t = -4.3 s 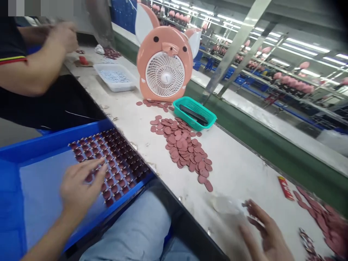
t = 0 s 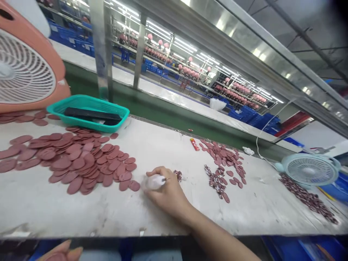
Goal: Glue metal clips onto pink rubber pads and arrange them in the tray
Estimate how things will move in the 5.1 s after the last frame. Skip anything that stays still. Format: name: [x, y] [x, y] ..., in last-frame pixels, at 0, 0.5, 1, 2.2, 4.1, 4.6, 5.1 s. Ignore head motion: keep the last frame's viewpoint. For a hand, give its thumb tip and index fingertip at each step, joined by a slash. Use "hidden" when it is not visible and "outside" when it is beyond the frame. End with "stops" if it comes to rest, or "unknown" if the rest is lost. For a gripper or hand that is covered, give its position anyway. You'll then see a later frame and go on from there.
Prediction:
small metal clip: hidden [196, 131] [198, 147] outside hidden hidden hidden
right hand: [146, 198]/[148, 178] [193, 126]/[195, 125] [194, 146]/[194, 146] outside unknown

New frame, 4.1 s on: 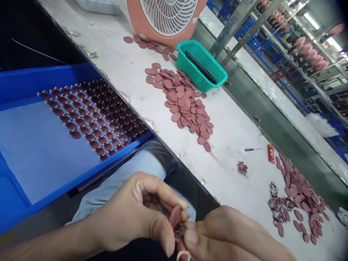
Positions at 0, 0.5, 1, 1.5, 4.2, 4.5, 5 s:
pink oval rubber pad: [175, 217] [172, 221] [171, 202] [178, 187] [141, 167] [137, 181] [136, 157]
small metal clip: [182, 246] [173, 238] [175, 227] [182, 196] [145, 163] [142, 184] [131, 165]
left hand: [185, 241]/[185, 207] outside/[183, 216] [178, 217]/[182, 199] [185, 187]/[180, 185] [135, 157]/[149, 158] [131, 177]/[149, 181] [130, 174]/[123, 170]

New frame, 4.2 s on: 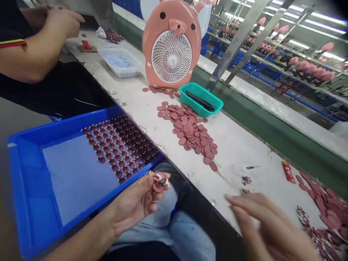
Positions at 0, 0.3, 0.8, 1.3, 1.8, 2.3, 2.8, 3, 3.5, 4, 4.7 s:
translucent glue bottle: [233, 173] [233, 173] [233, 173] [233, 173] [233, 173] [233, 173] [226, 186] [204, 186] [207, 196] [259, 254] [241, 241]
pink oval rubber pad: [159, 183] [157, 194] [155, 176] [100, 167] [103, 167] [108, 164] stops
small metal clip: [161, 181] [160, 197] [150, 183] [100, 165] [102, 166] [108, 163] stops
pink oval rubber pad: hidden hidden hidden hidden hidden hidden [177, 167] [181, 182] [174, 210] [185, 197] [184, 197]
left hand: [155, 175]/[164, 176] [154, 189]/[165, 196] [151, 190]/[145, 187] [108, 165]/[107, 166] [106, 164]/[103, 165] [150, 149]/[151, 141] [169, 165]/[178, 166] [180, 180]/[181, 180] [177, 200]/[179, 212] [185, 194]/[187, 190] [186, 197]/[187, 191]

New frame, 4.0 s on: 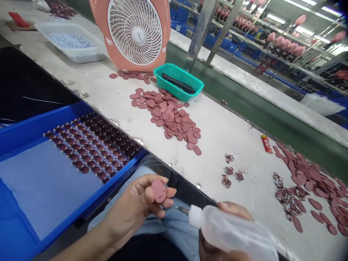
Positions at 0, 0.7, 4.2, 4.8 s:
translucent glue bottle: [234, 233] [216, 227] [226, 141] [226, 141]
pink oval rubber pad: [159, 191] [157, 191] [168, 193] [156, 212]
small metal clip: hidden hidden [230, 179] [169, 208]
left hand: [156, 189]/[164, 182] [157, 192]/[163, 183] [168, 190]/[169, 186] [158, 204]/[157, 224]
right hand: [231, 236]/[217, 201] [209, 235]/[202, 206] [233, 181]/[227, 173] [171, 214]/[169, 209]

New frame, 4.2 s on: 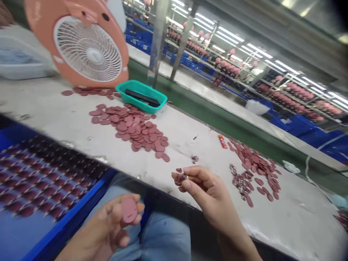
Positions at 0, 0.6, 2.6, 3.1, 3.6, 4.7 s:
pink oval rubber pad: [129, 210] [111, 232] [95, 239] [95, 239] [102, 235] [108, 227]
small metal clip: [181, 179] [124, 224] outside outside [111, 248] [112, 236]
left hand: [125, 205]/[134, 202] [110, 223]/[114, 246] [90, 245]/[109, 247] [86, 248]/[113, 237] [99, 227]/[117, 239] [108, 218]/[120, 231]
right hand: [182, 181]/[179, 175] [127, 230]/[124, 224] unknown

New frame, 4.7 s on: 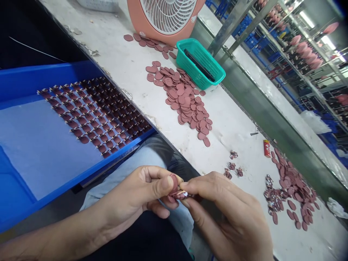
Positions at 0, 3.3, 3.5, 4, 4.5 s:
pink oval rubber pad: [172, 184] [148, 171] [146, 186] [135, 186] [131, 145]
small metal clip: [179, 194] [153, 170] [150, 193] [140, 191] [132, 151]
left hand: [179, 178]/[178, 191] [150, 162]/[155, 165] [147, 178]/[154, 186] [133, 176]/[146, 187] [112, 152]/[115, 156]
right hand: [185, 195]/[180, 192] [258, 184]/[254, 181] [164, 216]/[159, 187] [146, 196]/[136, 186] [136, 156]/[132, 148]

